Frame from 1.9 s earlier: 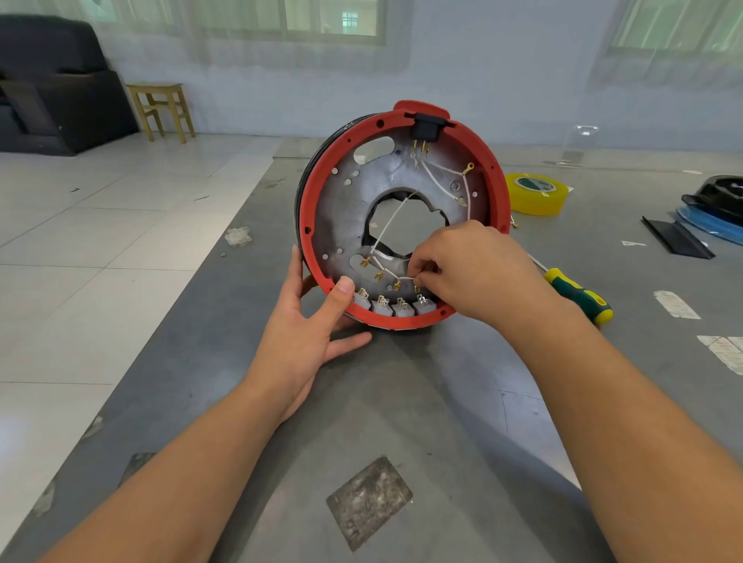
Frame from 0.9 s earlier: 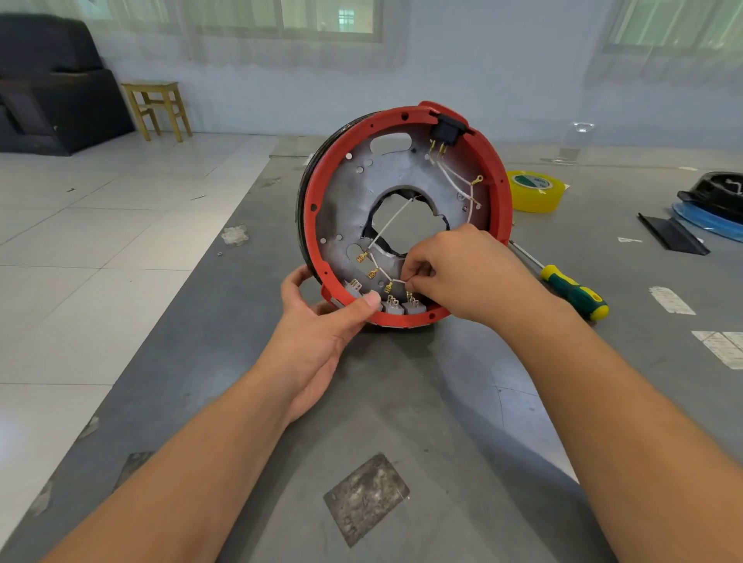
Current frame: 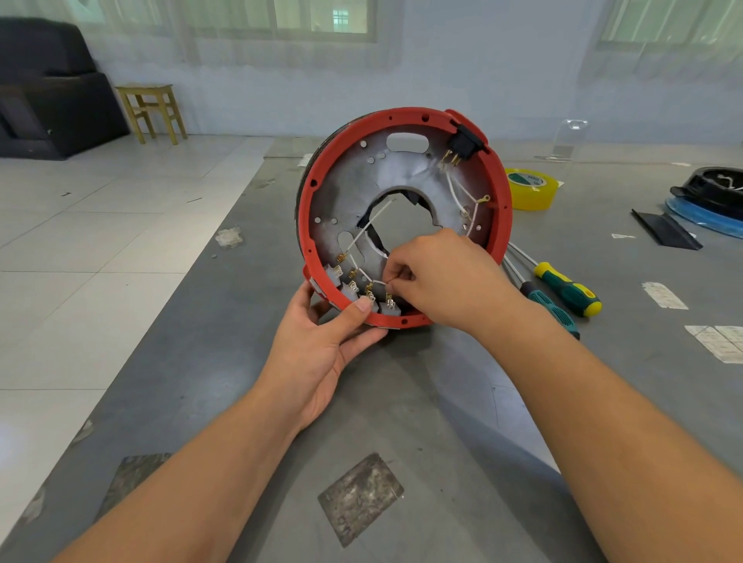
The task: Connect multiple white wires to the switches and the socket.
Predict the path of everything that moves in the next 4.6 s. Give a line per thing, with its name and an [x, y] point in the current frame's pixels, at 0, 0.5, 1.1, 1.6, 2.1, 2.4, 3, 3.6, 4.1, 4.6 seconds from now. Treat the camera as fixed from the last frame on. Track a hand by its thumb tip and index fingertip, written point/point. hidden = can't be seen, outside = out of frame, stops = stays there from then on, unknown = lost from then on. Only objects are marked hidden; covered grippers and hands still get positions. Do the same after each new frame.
long white wire with multiple brass terminals: [380, 282] [379, 286] [369, 280] [379, 274] [378, 273] [376, 273] [369, 279] [364, 279] [360, 269] [360, 268]
left hand: [370, 303]/[351, 274] [371, 305]/[346, 271] [366, 300]/[352, 277] [364, 303]/[349, 280] [366, 301]/[358, 280] [365, 301]/[357, 282] [365, 312]/[352, 290] [368, 311]/[353, 288] [371, 311]/[351, 283] [355, 301]/[348, 292]
right hand: [390, 275]/[392, 287] [388, 282]/[385, 288] [383, 279]/[377, 286] [386, 273]/[386, 283] [387, 274]/[388, 283] [382, 274]/[386, 284] [376, 269]/[376, 278] [379, 273]/[377, 278] [366, 271]/[366, 277] [369, 270]/[374, 280]

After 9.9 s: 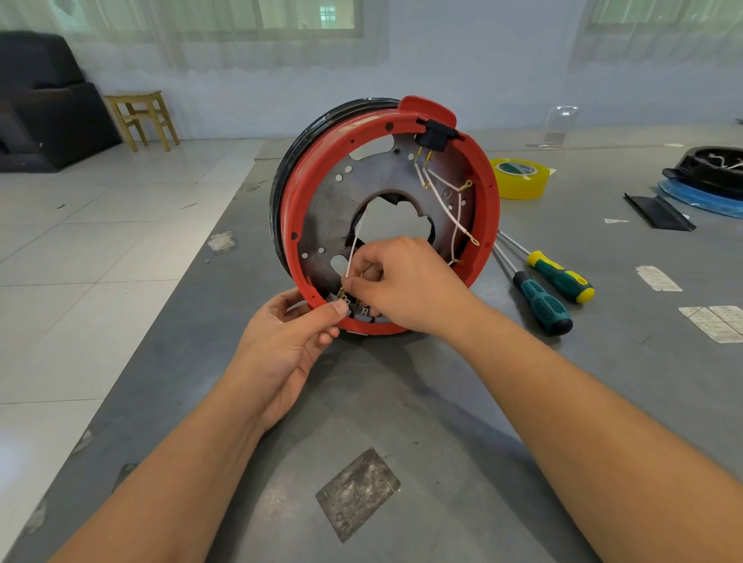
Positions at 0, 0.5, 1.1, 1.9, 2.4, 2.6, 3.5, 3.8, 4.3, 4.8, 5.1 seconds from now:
round red and black appliance housing: [385, 216] [376, 216] [374, 216] [376, 217] [374, 217] [374, 218] [346, 212] [354, 215] [363, 244] [369, 295] [369, 300]
long white wire with multiple brass terminals: [347, 274] [348, 277] [349, 278] [348, 278] [345, 281] [345, 282] [374, 279] [377, 280] [381, 296] [411, 251] [415, 257]
left hand: [346, 307]/[334, 290] [349, 313]/[330, 294] [352, 315]/[335, 296] [347, 316]/[329, 294] [346, 315]/[327, 292] [347, 315]/[328, 291] [332, 304]/[328, 301] [329, 293]/[304, 287] [328, 278]/[324, 302] [319, 292]/[298, 365] [333, 314]/[314, 291]
right hand: [347, 278]/[351, 285] [349, 282]/[350, 290] [352, 281]/[351, 286] [350, 282]/[353, 291] [344, 282]/[349, 289] [346, 286]/[349, 294] [387, 321]/[398, 272] [389, 306]/[402, 279] [381, 316]/[400, 293] [388, 345]/[392, 282] [392, 335]/[396, 304]

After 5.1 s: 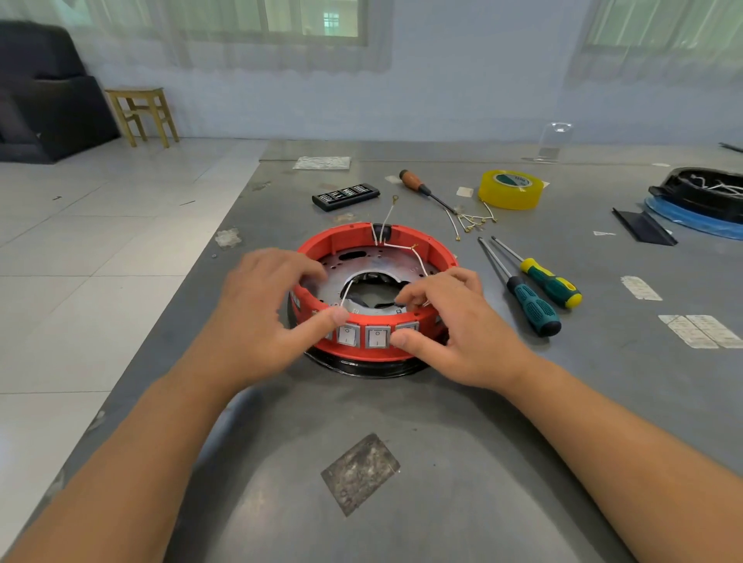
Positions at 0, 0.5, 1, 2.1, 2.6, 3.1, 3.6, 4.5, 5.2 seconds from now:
round red and black appliance housing: [374, 296] [374, 297] [373, 296] [385, 228] [381, 228] [379, 229] [373, 232] [365, 235] [363, 236]
long white wire with multiple brass terminals: [418, 258] [418, 266] [417, 265] [390, 295] [380, 297] [375, 299] [373, 303] [370, 298] [382, 290]
left hand: [341, 307]/[322, 286] [351, 325]/[356, 304] [330, 320]/[332, 306] [356, 322]/[333, 290] [364, 335]/[352, 294] [382, 349]/[354, 288] [343, 289]/[341, 279] [342, 293]/[330, 238] [328, 279]/[309, 280]
right hand: [394, 329]/[398, 302] [410, 319]/[418, 316] [388, 323]/[422, 321] [397, 330]/[403, 290] [387, 332]/[393, 293] [389, 331]/[392, 297] [386, 333]/[389, 301] [384, 329]/[383, 290] [393, 317]/[394, 283]

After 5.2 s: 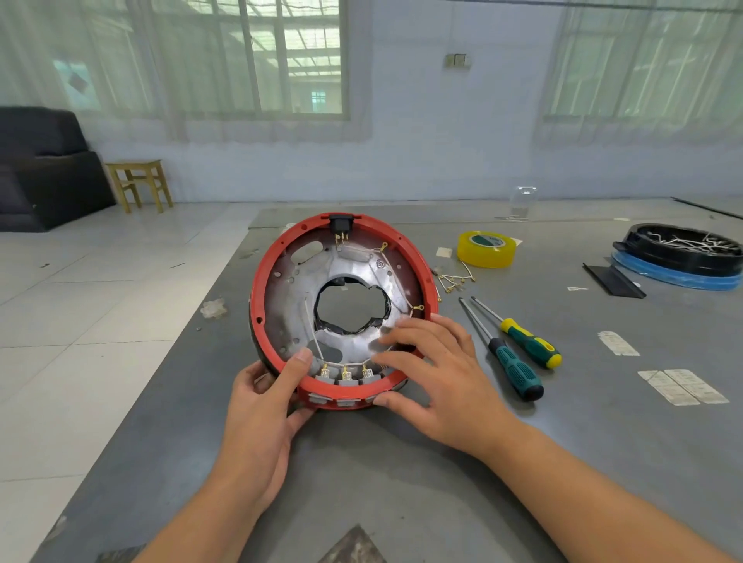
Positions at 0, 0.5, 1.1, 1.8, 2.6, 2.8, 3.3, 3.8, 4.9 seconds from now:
round red and black appliance housing: [344, 310] [343, 312] [337, 308] [333, 275] [310, 263] [300, 265] [292, 271] [285, 275] [275, 280]
long white wire with multiple brass terminals: [365, 362] [362, 362] [363, 357] [358, 317] [341, 307] [333, 306] [326, 320] [321, 320] [314, 317]
short white wire with brass ends: [439, 290] [439, 290] [439, 290] [439, 290] [421, 284] [401, 300] [371, 353] [369, 353] [401, 304]
left hand: [309, 356]/[292, 354] [306, 353]/[293, 353] [301, 354]/[290, 354] [330, 333]/[286, 310] [315, 322]/[263, 299] [307, 323]/[253, 304] [296, 337]/[238, 309] [291, 337]/[237, 313] [285, 332]/[237, 324]
right hand: [376, 391]/[376, 355] [378, 387]/[378, 351] [397, 356]/[439, 289] [400, 305]/[393, 303] [435, 311]/[432, 306] [423, 322]/[411, 310] [396, 356]/[379, 344] [387, 350]/[392, 354] [391, 341]/[390, 345]

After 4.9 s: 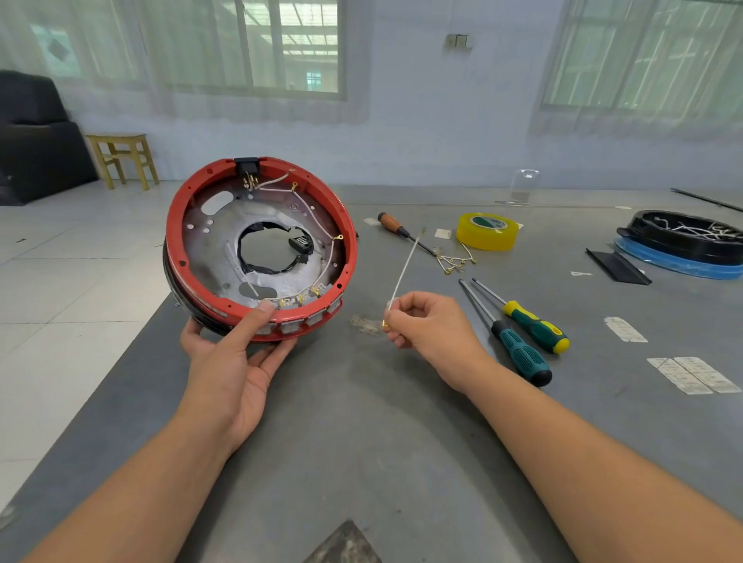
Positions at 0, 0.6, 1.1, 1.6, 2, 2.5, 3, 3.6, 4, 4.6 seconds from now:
round red and black appliance housing: [261, 250] [319, 245] [343, 251] [358, 256] [358, 255] [361, 255] [360, 257] [325, 249] [309, 243] [307, 242]
long white wire with multiple brass terminals: [304, 291] [327, 312] [329, 317] [330, 305] [329, 305] [332, 306] [335, 306] [346, 311] [341, 296] [330, 303]
short white wire with brass ends: [403, 276] [390, 266] [386, 281] [374, 280] [371, 279] [371, 270] [365, 272] [337, 268] [313, 253] [310, 256]
left hand: [272, 306]/[219, 297] [320, 338]/[259, 294] [335, 357]/[277, 296] [344, 363]/[284, 296] [345, 362]/[283, 295] [347, 364]/[284, 293] [350, 365]/[283, 293] [334, 336]/[264, 294] [299, 318]/[249, 291] [312, 334]/[250, 293]
right hand: [389, 320]/[387, 324] [347, 309]/[352, 295] [343, 317]/[355, 295] [337, 316]/[361, 284] [336, 315]/[357, 288] [338, 319]/[353, 299] [335, 323]/[351, 303] [360, 291]/[367, 272] [384, 284]/[383, 286] [374, 295]/[394, 273]

